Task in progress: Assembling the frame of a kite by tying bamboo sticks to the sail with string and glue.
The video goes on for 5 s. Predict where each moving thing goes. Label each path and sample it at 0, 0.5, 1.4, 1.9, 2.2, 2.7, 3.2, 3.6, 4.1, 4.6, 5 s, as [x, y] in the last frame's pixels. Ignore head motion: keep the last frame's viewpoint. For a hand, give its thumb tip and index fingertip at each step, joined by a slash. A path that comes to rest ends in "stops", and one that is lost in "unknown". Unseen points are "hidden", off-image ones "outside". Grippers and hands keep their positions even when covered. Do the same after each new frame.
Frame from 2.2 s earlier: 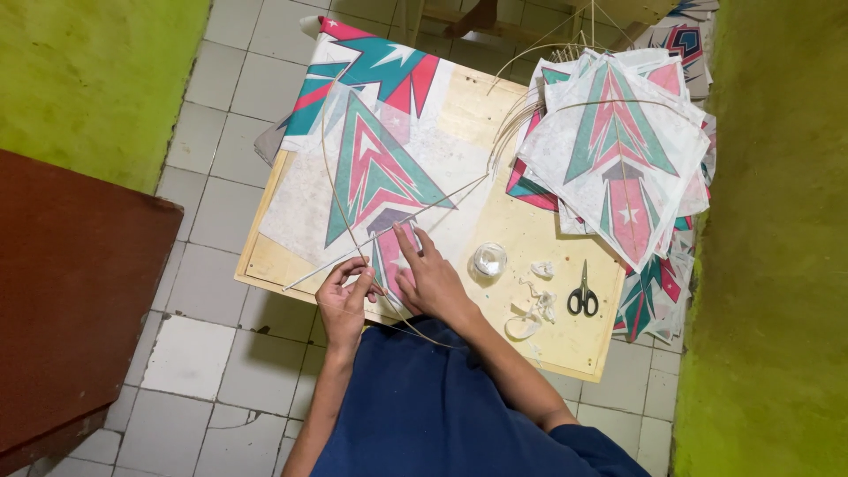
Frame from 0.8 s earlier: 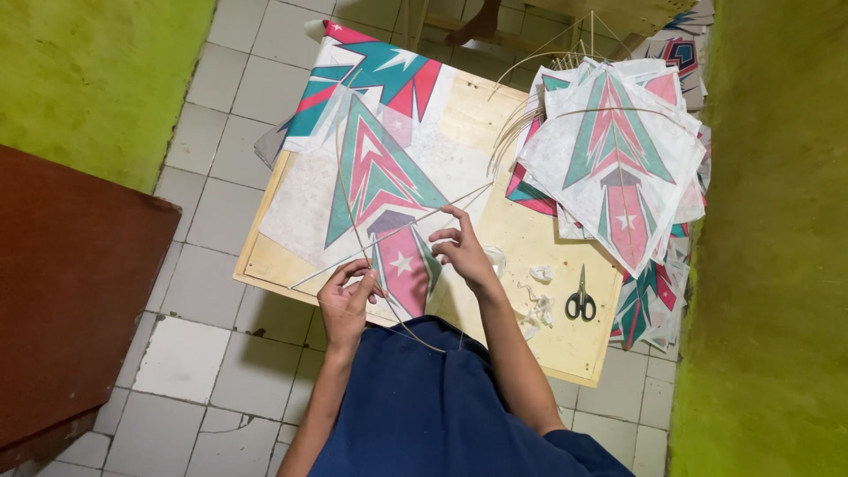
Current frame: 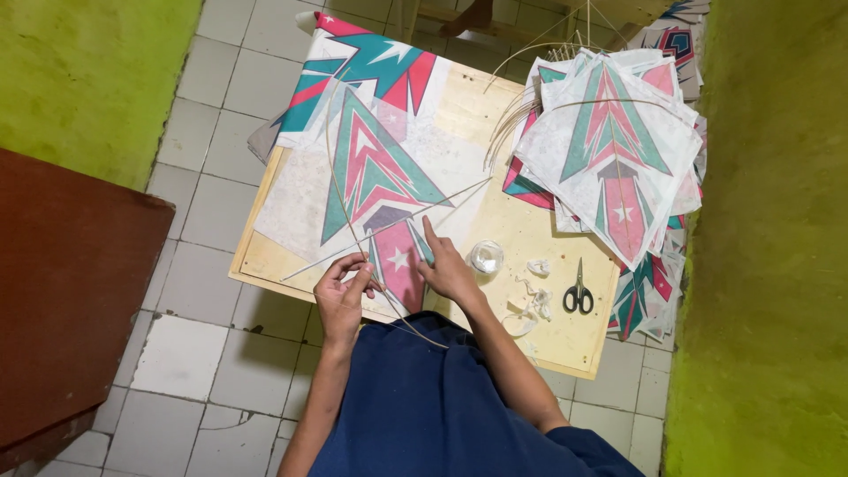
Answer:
bamboo kite frame with string: [375, 233] [376, 232] [366, 228] [358, 222] [364, 222] [369, 223] [371, 228] [371, 229] [366, 229] stops
small clear glue cup: [485, 258] [485, 258] [490, 257] [505, 251] [513, 245] [511, 244] [501, 249] [494, 264] stops
left hand: [370, 265]/[364, 255] [370, 262]/[364, 252] [359, 256]/[354, 248] [348, 252]/[343, 243] [355, 253]/[350, 244] [360, 252]/[355, 245] [361, 256]/[356, 247] [368, 257]/[361, 253] [362, 256]/[357, 251] stops
right hand: [421, 265]/[425, 219] [416, 258]/[426, 205] [497, 273]/[508, 246] [496, 265]/[515, 234] [501, 262]/[510, 258] [501, 259]/[505, 257] [494, 268]/[502, 259] [487, 279]/[493, 270] [489, 278]/[495, 273] [491, 278]/[496, 273] [491, 278]/[498, 266]

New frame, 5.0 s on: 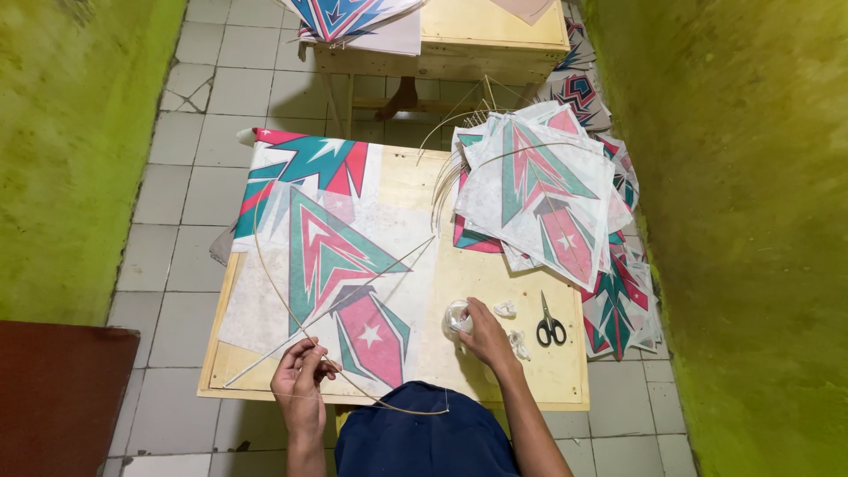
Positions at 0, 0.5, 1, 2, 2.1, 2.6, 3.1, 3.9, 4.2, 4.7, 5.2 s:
left hand: [321, 347]/[315, 342] [320, 354]/[314, 347] [313, 363]/[308, 356] stops
right hand: [459, 334]/[463, 320] [449, 312]/[454, 287] [390, 325]/[385, 283] [388, 326]/[381, 283] [385, 330]/[376, 287] [397, 314]/[389, 276] [389, 320]/[384, 285] [396, 333]/[392, 286] [391, 339]/[388, 288] [395, 329]/[393, 280] [392, 341]/[394, 296]

